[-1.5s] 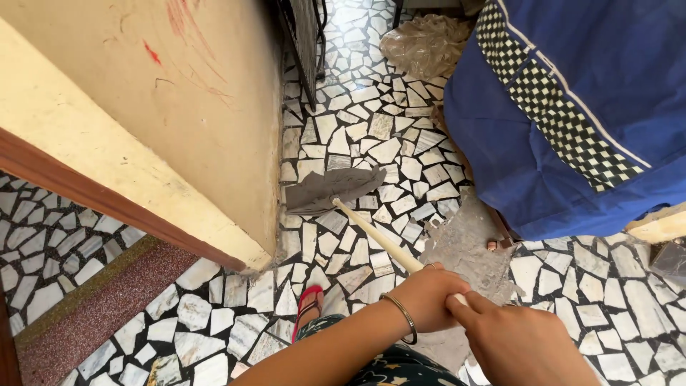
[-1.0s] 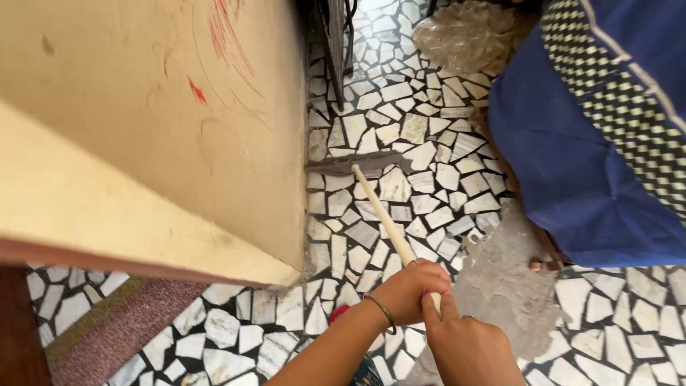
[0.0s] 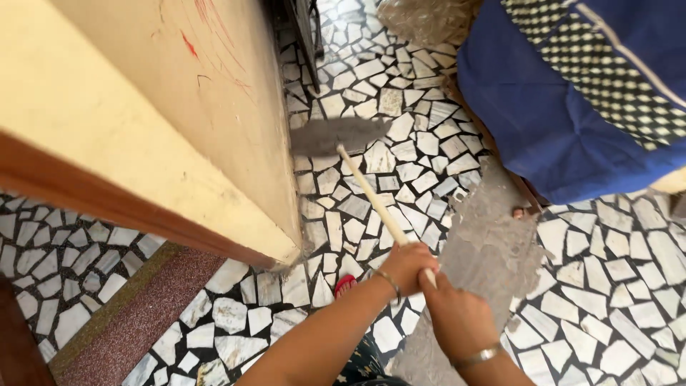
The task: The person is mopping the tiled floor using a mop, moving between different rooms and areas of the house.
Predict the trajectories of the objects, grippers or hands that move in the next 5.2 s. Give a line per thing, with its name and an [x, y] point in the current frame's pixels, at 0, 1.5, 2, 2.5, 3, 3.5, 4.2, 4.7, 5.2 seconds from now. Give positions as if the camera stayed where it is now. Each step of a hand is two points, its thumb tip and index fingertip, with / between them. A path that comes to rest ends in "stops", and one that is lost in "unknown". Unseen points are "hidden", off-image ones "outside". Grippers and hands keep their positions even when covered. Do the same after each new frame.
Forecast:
mop with cream handle and grey cloth head: [374, 199] [337, 127] [350, 205] [376, 353] [338, 254] [316, 180] outside outside [469, 274]
left hand: [432, 277]/[431, 275] [364, 187]/[366, 186] [389, 291]/[395, 287] outside [387, 338]/[378, 330] [346, 236]/[354, 231] outside outside [465, 361]/[464, 357]
right hand: [442, 301]/[428, 274] [363, 199]/[357, 179] [400, 327]/[382, 290] outside [345, 379]/[351, 367] [300, 234]/[312, 249] outside outside [457, 385]/outside

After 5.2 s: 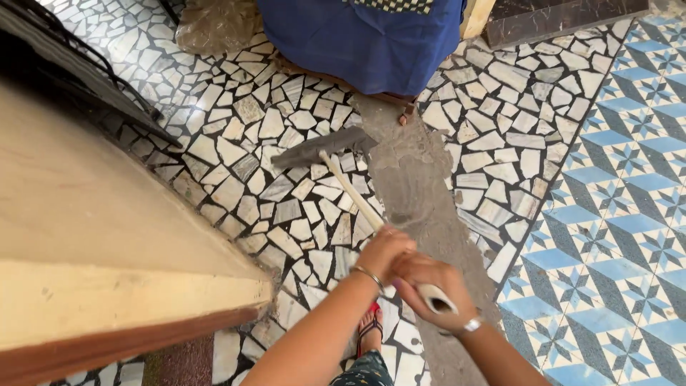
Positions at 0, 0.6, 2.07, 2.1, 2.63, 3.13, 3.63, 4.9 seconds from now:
mop with cream handle and grey cloth head: [357, 197] [390, 164] outside outside [661, 375] outside outside [673, 112]
left hand: [411, 263]/[407, 261] [460, 224]/[461, 221] outside outside [672, 349]/[661, 330] outside outside outside
right hand: [398, 288]/[406, 293] [474, 235]/[475, 236] outside outside outside outside outside outside

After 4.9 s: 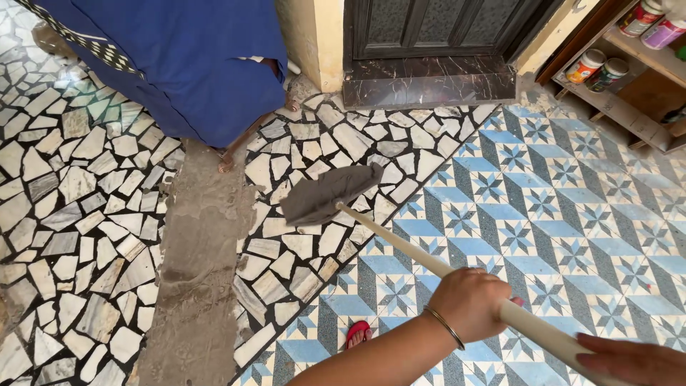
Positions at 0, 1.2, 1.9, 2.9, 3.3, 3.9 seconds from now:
mop with cream handle and grey cloth head: [402, 246] [356, 240] [412, 340] [365, 239] [456, 342] [493, 335]
left hand: [520, 308]/[492, 314] [407, 304]/[407, 282] outside [429, 314]/[426, 277] outside outside/[559, 375]
right hand: [602, 385]/[580, 363] [450, 350]/[424, 317] outside [457, 366]/[434, 320] outside outside

